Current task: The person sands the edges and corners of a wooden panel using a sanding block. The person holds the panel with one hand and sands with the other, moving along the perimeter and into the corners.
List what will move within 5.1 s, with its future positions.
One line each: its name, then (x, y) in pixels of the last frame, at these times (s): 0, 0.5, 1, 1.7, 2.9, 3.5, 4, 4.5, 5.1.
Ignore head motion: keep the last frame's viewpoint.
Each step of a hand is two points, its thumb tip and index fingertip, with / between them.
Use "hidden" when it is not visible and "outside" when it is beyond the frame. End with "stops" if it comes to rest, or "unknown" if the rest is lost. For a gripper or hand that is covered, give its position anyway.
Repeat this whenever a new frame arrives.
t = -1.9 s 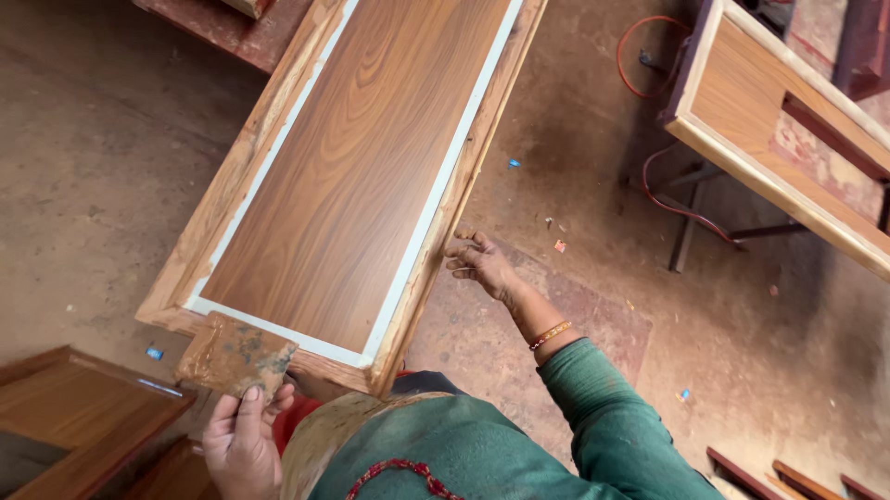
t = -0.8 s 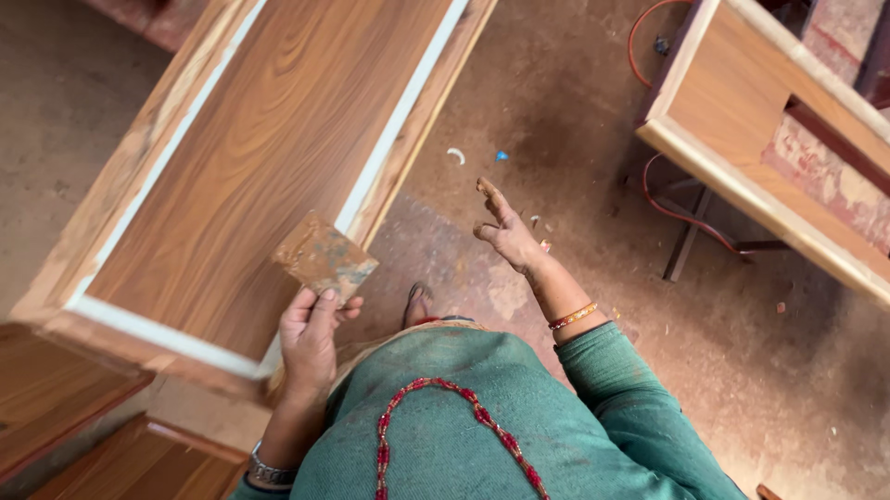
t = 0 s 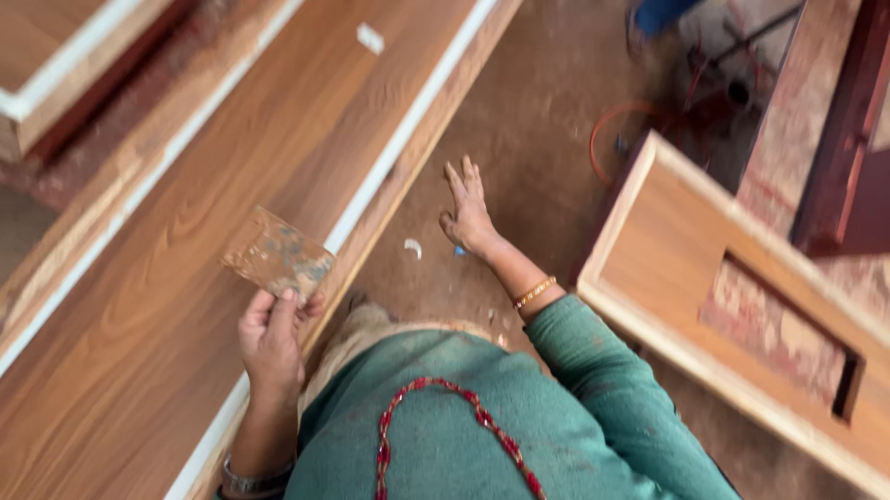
flat brown-stained sanding block (scraper plate): (280, 256) (225, 217) (327, 107) (375, 10) outside outside outside (493, 7) outside
left hand: (289, 291)/(298, 282) (248, 245)/(251, 241) (346, 133)/(345, 129) (398, 36)/(404, 49) (359, 117)/(358, 115) (340, 166)/(337, 163) (338, 176)/(310, 174) (332, 167)/(300, 172) (329, 160)/(299, 164)
right hand: (446, 212)/(449, 157) (478, 98)/(482, 40) (495, 22)/outside (489, 1)/outside outside outside outside/(494, 5) (498, 11)/(484, 20) outside/(484, 0)

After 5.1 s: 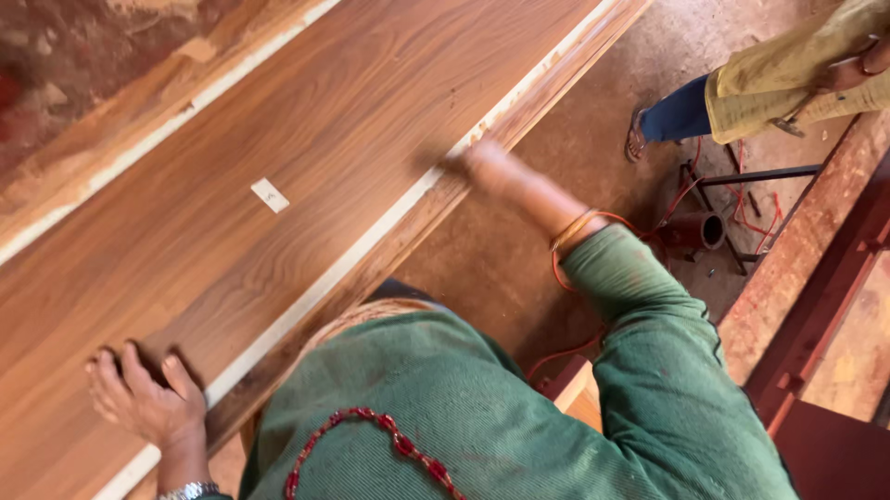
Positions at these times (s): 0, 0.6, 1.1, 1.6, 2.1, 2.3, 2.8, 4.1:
flat brown-stained sanding block (scraper plate): (453, 164) (514, 86) (485, 118) (428, 174) (366, 235) (386, 217) (367, 268) (410, 218)
left hand: (173, 347)/(132, 341) (174, 355)/(139, 349) (174, 354)/(150, 342) (185, 354)/(153, 336) stops
right hand: (454, 168)/(444, 163) (519, 91)/(519, 81) (491, 123)/(491, 115) (428, 181)/(420, 169) (365, 244)/(351, 230) (389, 224)/(374, 215) (383, 280)/(366, 267) (420, 220)/(394, 219)

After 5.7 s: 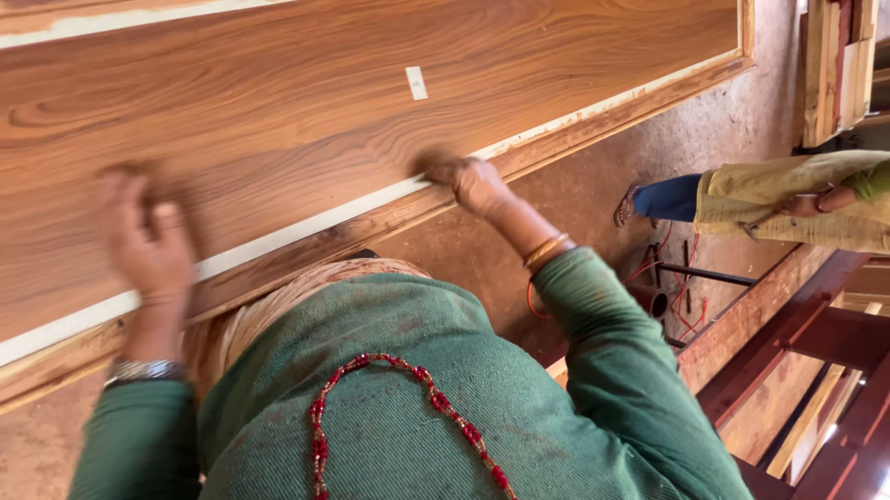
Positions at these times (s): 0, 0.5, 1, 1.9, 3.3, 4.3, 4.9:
flat brown-stained sanding block (scraper plate): (437, 169) (428, 176) (454, 170) (557, 128) (342, 212) (361, 217) (330, 202)
left hand: (160, 201)/(140, 178) (16, 226)/outside (30, 242)/outside (21, 267)/outside (52, 229)/outside (48, 224)/outside (48, 219)/outside
right hand: (448, 181)/(424, 173) (447, 186)/(417, 175) (468, 177)/(451, 163) (560, 136)/(557, 123) (342, 211)/(334, 198) (374, 230)/(352, 217) (345, 220)/(318, 209)

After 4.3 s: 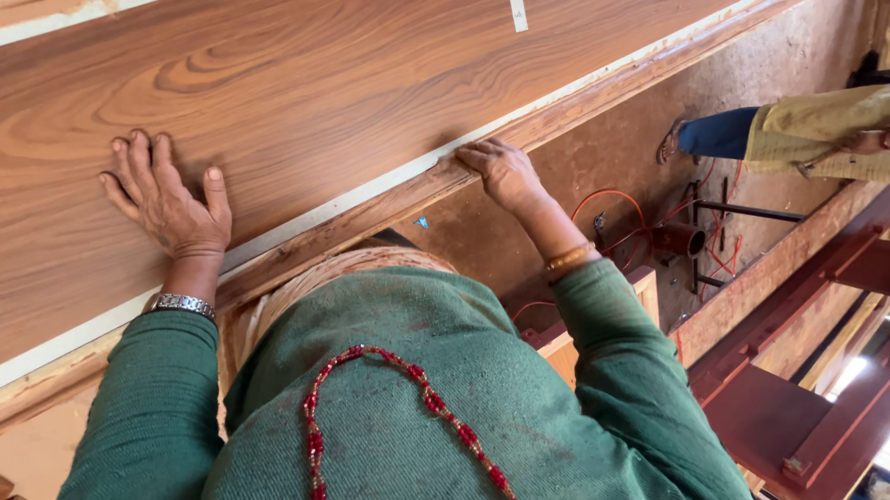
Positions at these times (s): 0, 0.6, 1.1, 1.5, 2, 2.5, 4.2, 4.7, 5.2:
flat brown-stained sanding block (scraper plate): (463, 158) (438, 144) (528, 118) (654, 57) (663, 54) (618, 73) (414, 146) (436, 155) (480, 150)
left hand: (213, 171)/(167, 142) (211, 167)/(162, 140) (219, 162)/(167, 141) (222, 170)/(163, 145) (204, 210)/(148, 196) (215, 201)/(161, 190) unknown
right hand: (476, 170)/(455, 158) (453, 161)/(427, 151) (538, 114)/(519, 99) (646, 63)/(648, 41) (654, 62)/(658, 51) (617, 81)/(621, 69) (404, 171)/(400, 155) (439, 153)/(430, 143) (498, 159)/(491, 143)

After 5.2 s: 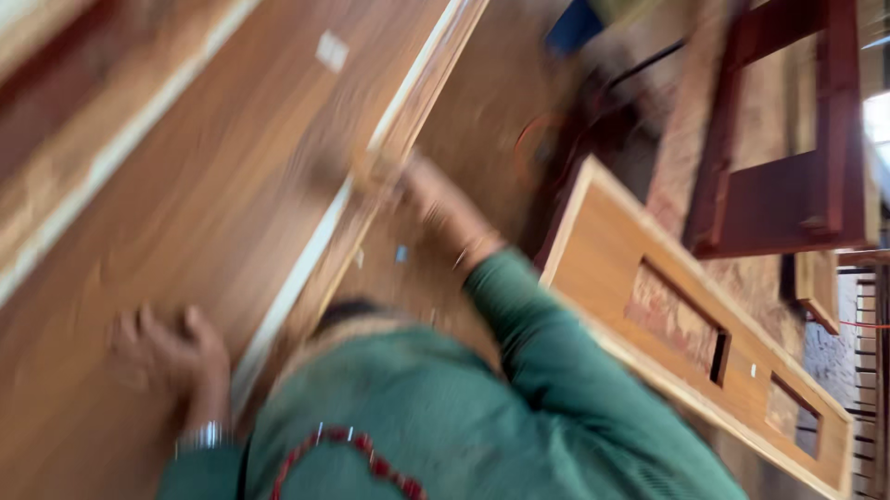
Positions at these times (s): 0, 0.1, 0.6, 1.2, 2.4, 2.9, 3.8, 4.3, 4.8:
flat brown-stained sanding block (scraper plate): (373, 169) (402, 146) (363, 179) (346, 237) (324, 247) (375, 150) (380, 139) (346, 207) (290, 296)
left hand: (189, 307)/(147, 306) (179, 323)/(142, 316) (179, 331)/(142, 320) (186, 330)/(146, 318) (188, 326)/(144, 318) (191, 329)/(152, 321) (194, 327)/(156, 323) (118, 434)/(75, 428) (93, 481)/(43, 477)
right hand: (389, 167)/(378, 159) (409, 139)/(397, 131) (363, 188)/(353, 178) (364, 249)/(346, 247) (339, 253)/(311, 256) (372, 160)/(359, 155) (382, 149)/(373, 139) (350, 214)/(339, 205) (302, 302)/(282, 294)

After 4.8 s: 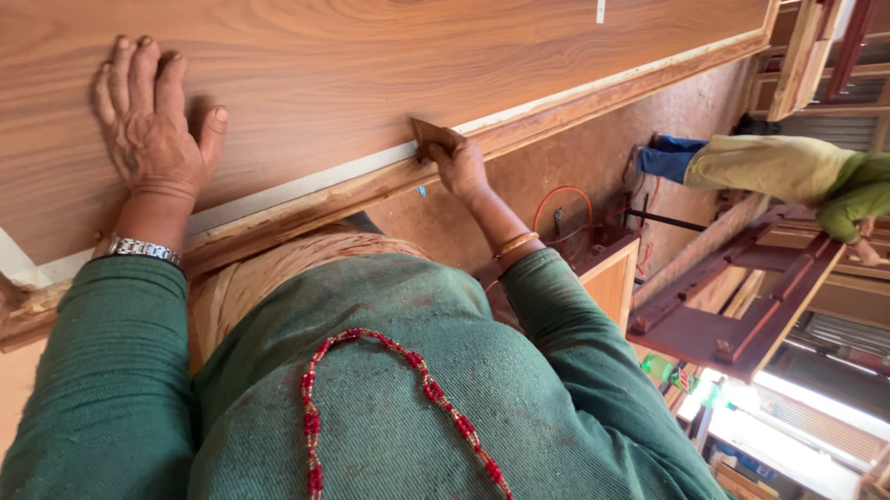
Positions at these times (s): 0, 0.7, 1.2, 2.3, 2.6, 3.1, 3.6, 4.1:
flat brown-stained sanding block (scraper plate): (432, 137) (421, 159) (442, 147) (394, 176) (465, 134) (533, 114) (503, 112) (445, 133)
left hand: (215, 125)/(182, 81) (216, 118)/(173, 80) (214, 123)/(174, 85) (214, 127)/(177, 82) (215, 130)/(179, 86) (223, 126)/(181, 86) (216, 118)/(174, 79) (119, 189)/(78, 125)
right hand: (436, 150)/(427, 131) (436, 181)/(422, 156) (454, 161)/(434, 149) (404, 184)/(381, 173) (468, 145)/(457, 130) (532, 116)/(534, 109) (505, 114)/(513, 106) (447, 142)/(453, 127)

